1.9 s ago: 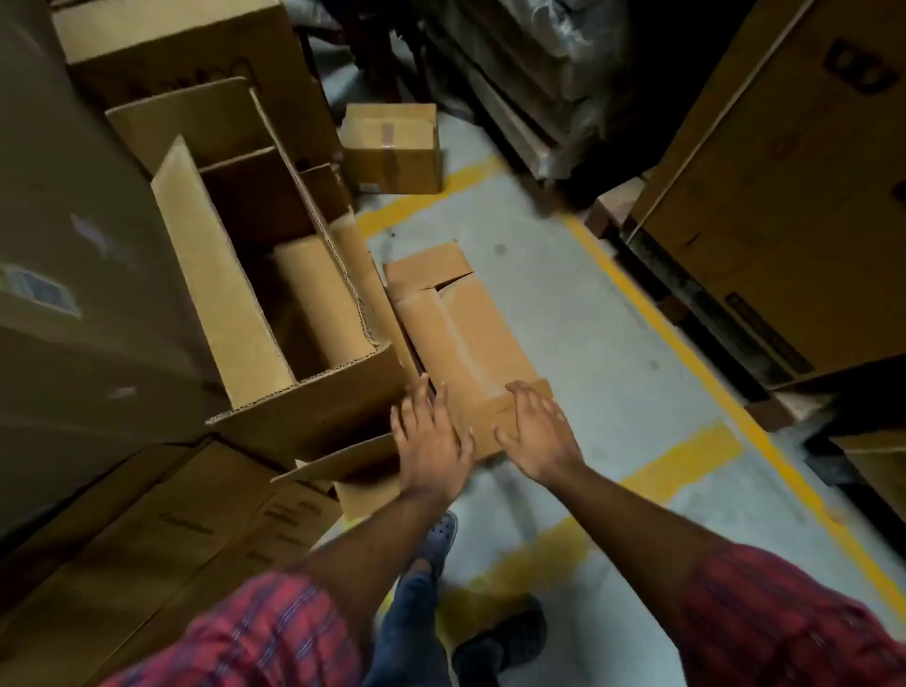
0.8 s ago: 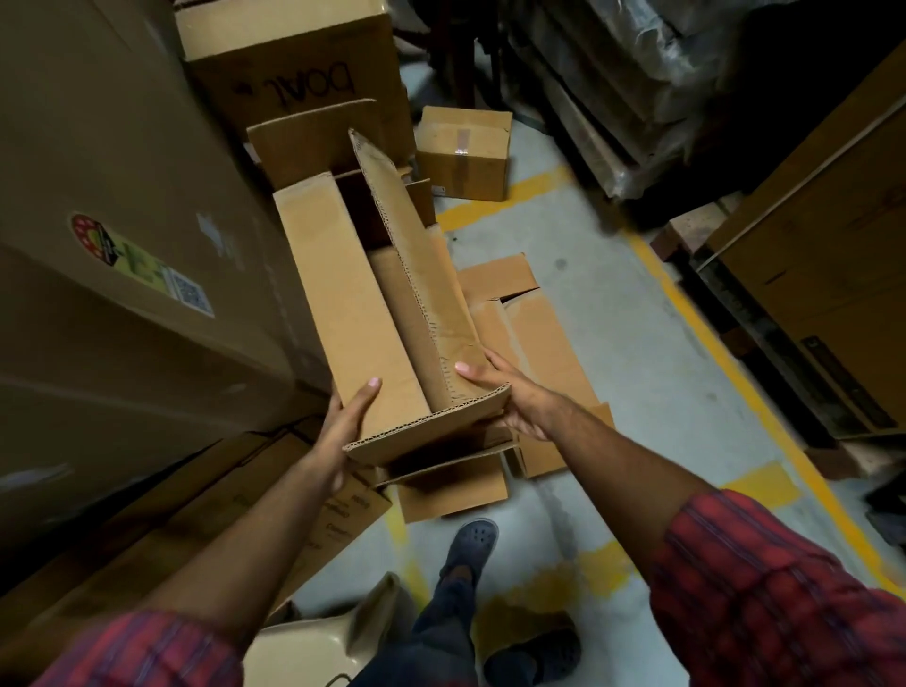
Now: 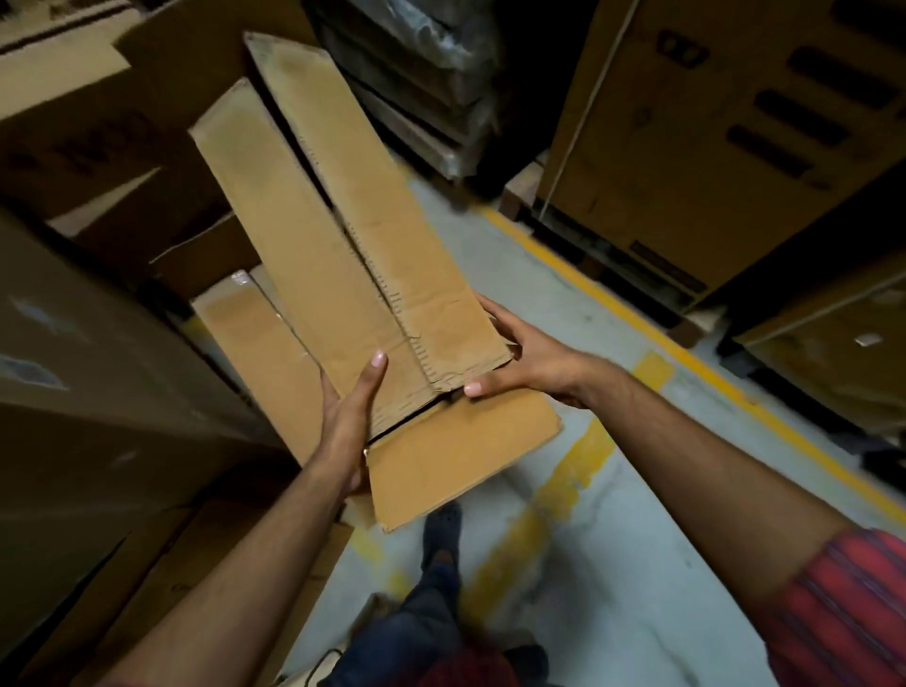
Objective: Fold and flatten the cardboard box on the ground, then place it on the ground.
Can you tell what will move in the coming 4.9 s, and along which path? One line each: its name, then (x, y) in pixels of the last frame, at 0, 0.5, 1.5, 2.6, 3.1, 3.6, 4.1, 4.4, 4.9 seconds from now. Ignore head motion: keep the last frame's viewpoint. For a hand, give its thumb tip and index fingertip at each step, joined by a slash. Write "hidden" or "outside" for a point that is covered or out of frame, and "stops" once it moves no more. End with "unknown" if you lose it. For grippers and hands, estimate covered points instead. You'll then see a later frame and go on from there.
brown boAt cardboard box: (354, 255) (656, 400) (612, 563) (579, 611) (595, 611) (605, 613) (611, 634) (619, 644) (607, 630)
left hand: (387, 358)/(354, 348) (625, 489)/(578, 445) (587, 543)/(579, 505) (568, 552)/(576, 568) (551, 530)/(564, 536) (542, 528)/(550, 532) (540, 535)/(518, 507) (614, 655)/(628, 577) (587, 594)/(599, 537)
right hand: (468, 393)/(465, 297) (667, 546)/(703, 478) (617, 607)/(635, 584) (647, 647)/(638, 652) (663, 654)/(641, 638) (651, 642)/(630, 640) (635, 658)/(633, 653) (628, 625)/(638, 644) (634, 659)/(640, 644)

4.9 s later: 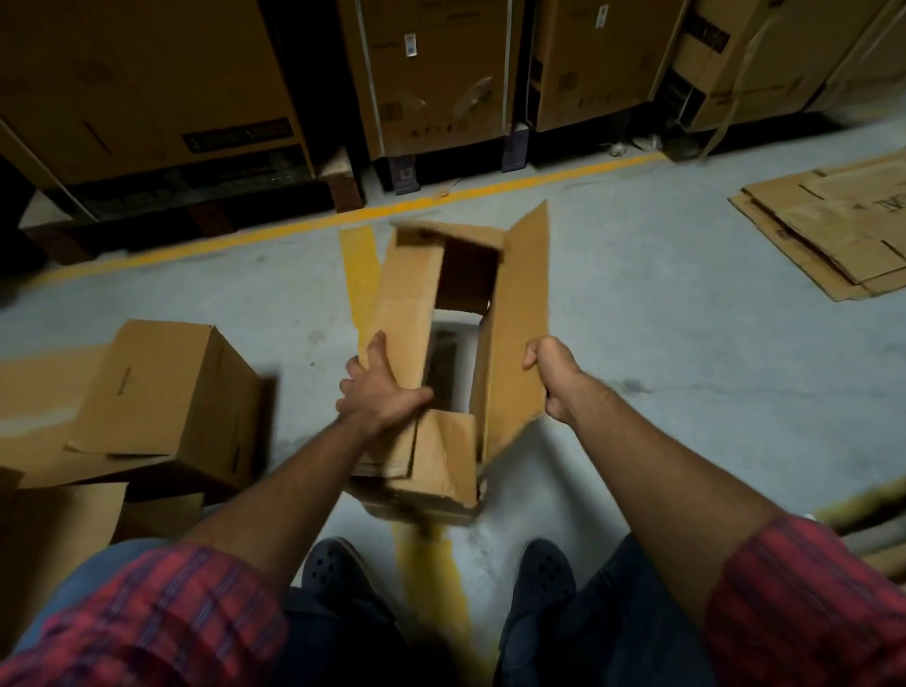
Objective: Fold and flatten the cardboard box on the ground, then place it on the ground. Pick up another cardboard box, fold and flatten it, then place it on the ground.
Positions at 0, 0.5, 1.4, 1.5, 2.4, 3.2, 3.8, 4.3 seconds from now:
brown boAt cardboard box: (450, 365) (411, 384) (433, 380) (424, 351) (494, 298) (535, 360) (485, 336) (485, 336)
left hand: (434, 391)/(378, 330) (333, 340)/(384, 346) (416, 366)/(419, 378) (404, 359)/(411, 360) (412, 309)/(416, 302) (497, 414)/(454, 390) (400, 350)/(368, 297) (28, 340)/outside
right hand: (518, 366)/(518, 358) (497, 386)/(484, 392) (390, 376)/(407, 356) (415, 365)/(419, 345) (563, 351)/(581, 362) (604, 398)/(634, 370) (439, 331)/(461, 294) (35, 339)/(40, 241)

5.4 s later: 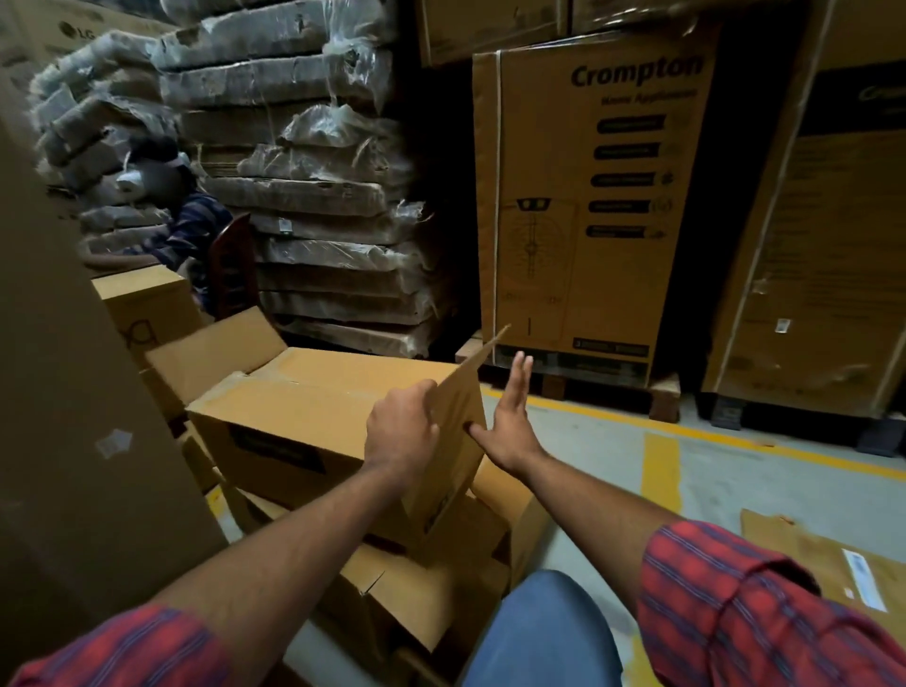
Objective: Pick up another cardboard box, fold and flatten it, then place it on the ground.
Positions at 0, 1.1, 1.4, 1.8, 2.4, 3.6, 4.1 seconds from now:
brown Crompton ceiling fan box: (333, 425) (741, 317) (794, 405) (801, 547) (751, 584) (758, 567) (769, 584)
left hand: (436, 409)/(438, 387) (629, 345)/(615, 329) (667, 429)/(656, 411) (692, 550)/(681, 507) (660, 480)/(613, 444) (690, 545)/(678, 539) (660, 569)/(714, 625)
right hand: (466, 424)/(519, 355) (889, 359)/(804, 369) (855, 451)/(897, 436) (868, 572)/outside (803, 588)/(859, 555) (833, 532)/(827, 594) (838, 556)/(861, 610)

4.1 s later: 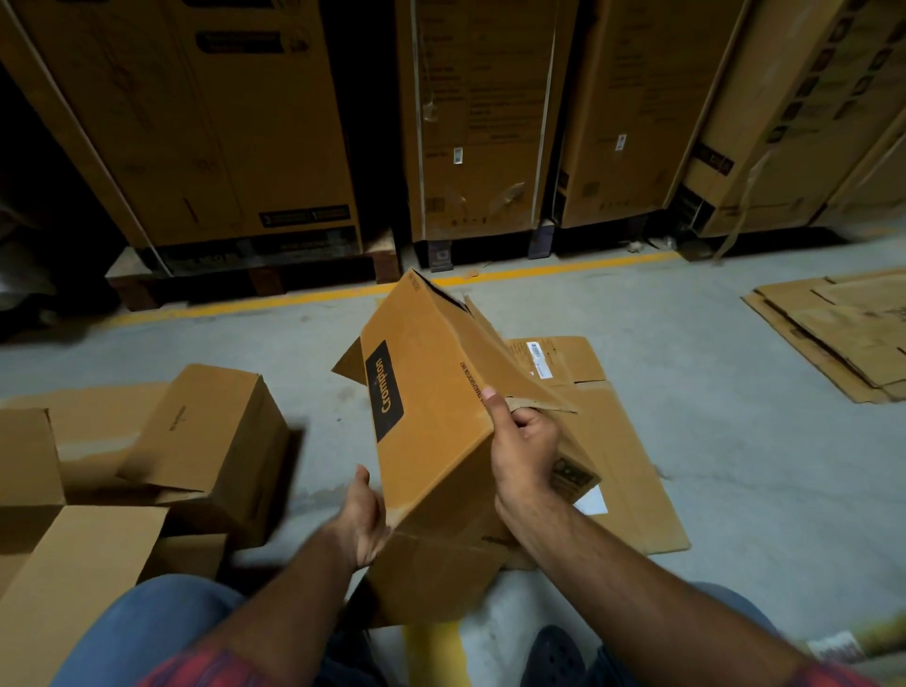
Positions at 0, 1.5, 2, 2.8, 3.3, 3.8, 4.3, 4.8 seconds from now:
brown Crompton ceiling fan box: (446, 439) (471, 447) (441, 456) (443, 400) (427, 408) (416, 422) (404, 465) (405, 521)
left hand: (365, 463)/(422, 489) (478, 436)/(410, 402) (435, 443)/(386, 418) (372, 442)/(371, 437) (360, 440)/(365, 434) (358, 387)/(401, 400) (395, 453)/(387, 470) (321, 444)/(347, 477)
right hand: (487, 392)/(503, 442) (428, 556)/(418, 522) (433, 524)/(451, 448) (523, 418)/(570, 378) (530, 424)/(535, 423) (488, 473)/(472, 475) (423, 543)/(449, 564) (395, 612)/(399, 622)

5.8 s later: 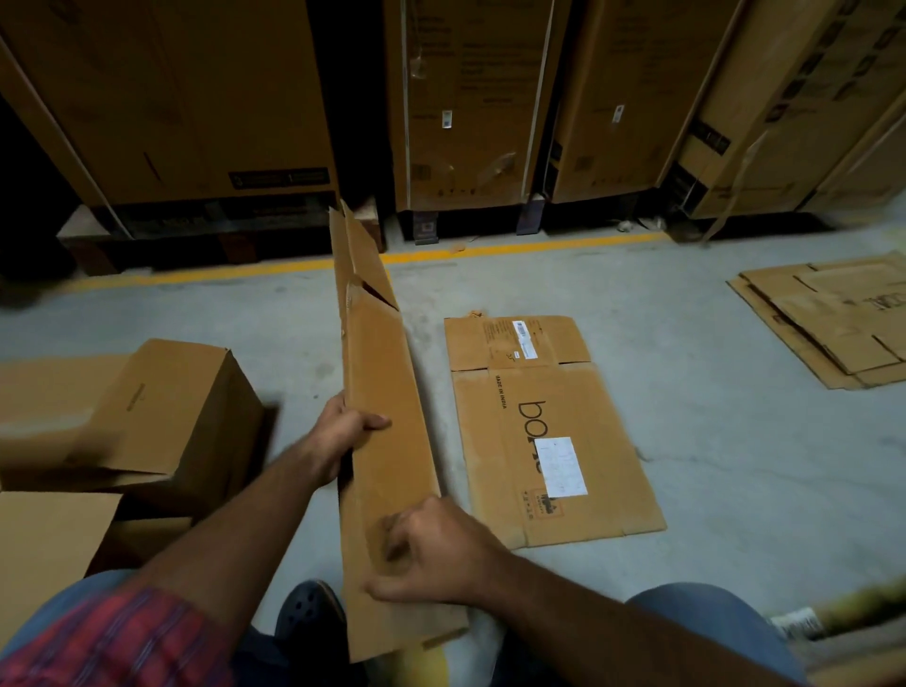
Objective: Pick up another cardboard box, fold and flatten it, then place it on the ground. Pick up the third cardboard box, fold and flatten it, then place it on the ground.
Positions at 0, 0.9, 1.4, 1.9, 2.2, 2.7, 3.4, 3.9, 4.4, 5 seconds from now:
brown Crompton ceiling fan box: (394, 446) (464, 408) (534, 399) (535, 441) (669, 475) stops
brown Crompton ceiling fan box: (42, 545) (42, 545) (42, 545) (42, 545) (42, 545) (42, 545) (42, 545) (42, 545) outside outside
left hand: (391, 423)/(379, 402) (391, 362)/(402, 359) (455, 411)/(446, 388) (476, 457)/(451, 443) (481, 447)/(443, 418) (402, 357)/(381, 309) outside outside outside outside
right hand: (368, 575)/(395, 566) (552, 388)/(561, 413) (596, 375)/(623, 375) (598, 430)/(618, 422) (576, 426)/(606, 406) (501, 339)/(521, 317) outside/(30, 314) outside outside outside

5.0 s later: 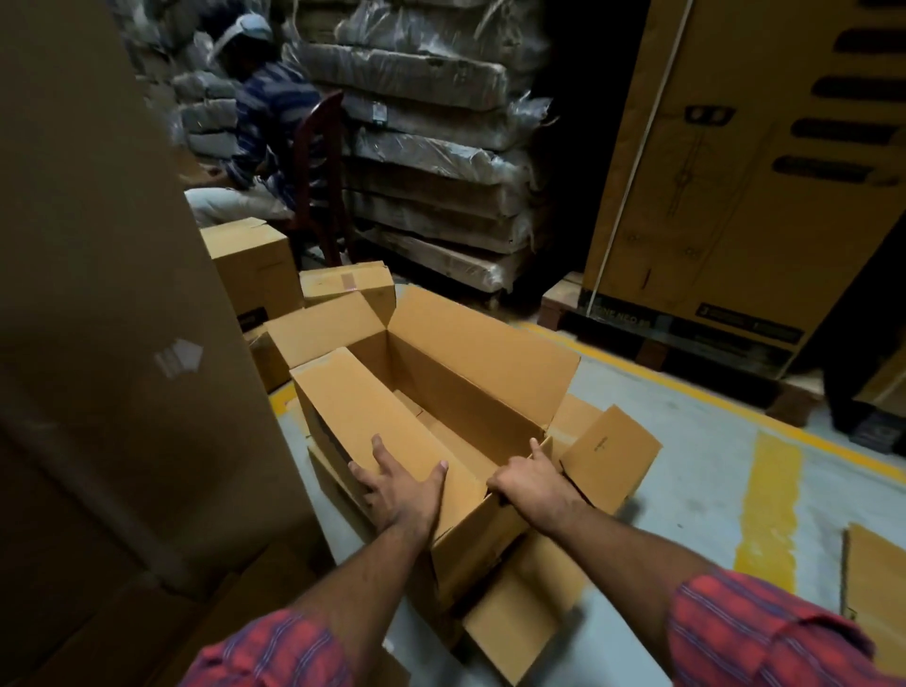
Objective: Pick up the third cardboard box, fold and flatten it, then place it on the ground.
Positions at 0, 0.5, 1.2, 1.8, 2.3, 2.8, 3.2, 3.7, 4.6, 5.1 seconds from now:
brown Crompton ceiling fan box: (425, 418) (526, 305) outside outside outside outside outside outside outside outside
left hand: (446, 464)/(372, 436) (529, 373)/(447, 347) (865, 461)/(848, 505) outside outside outside outside outside outside/(788, 619) outside/(813, 660)
right hand: (508, 506)/(490, 492) (641, 438)/(612, 434) outside outside outside outside outside outside outside outside

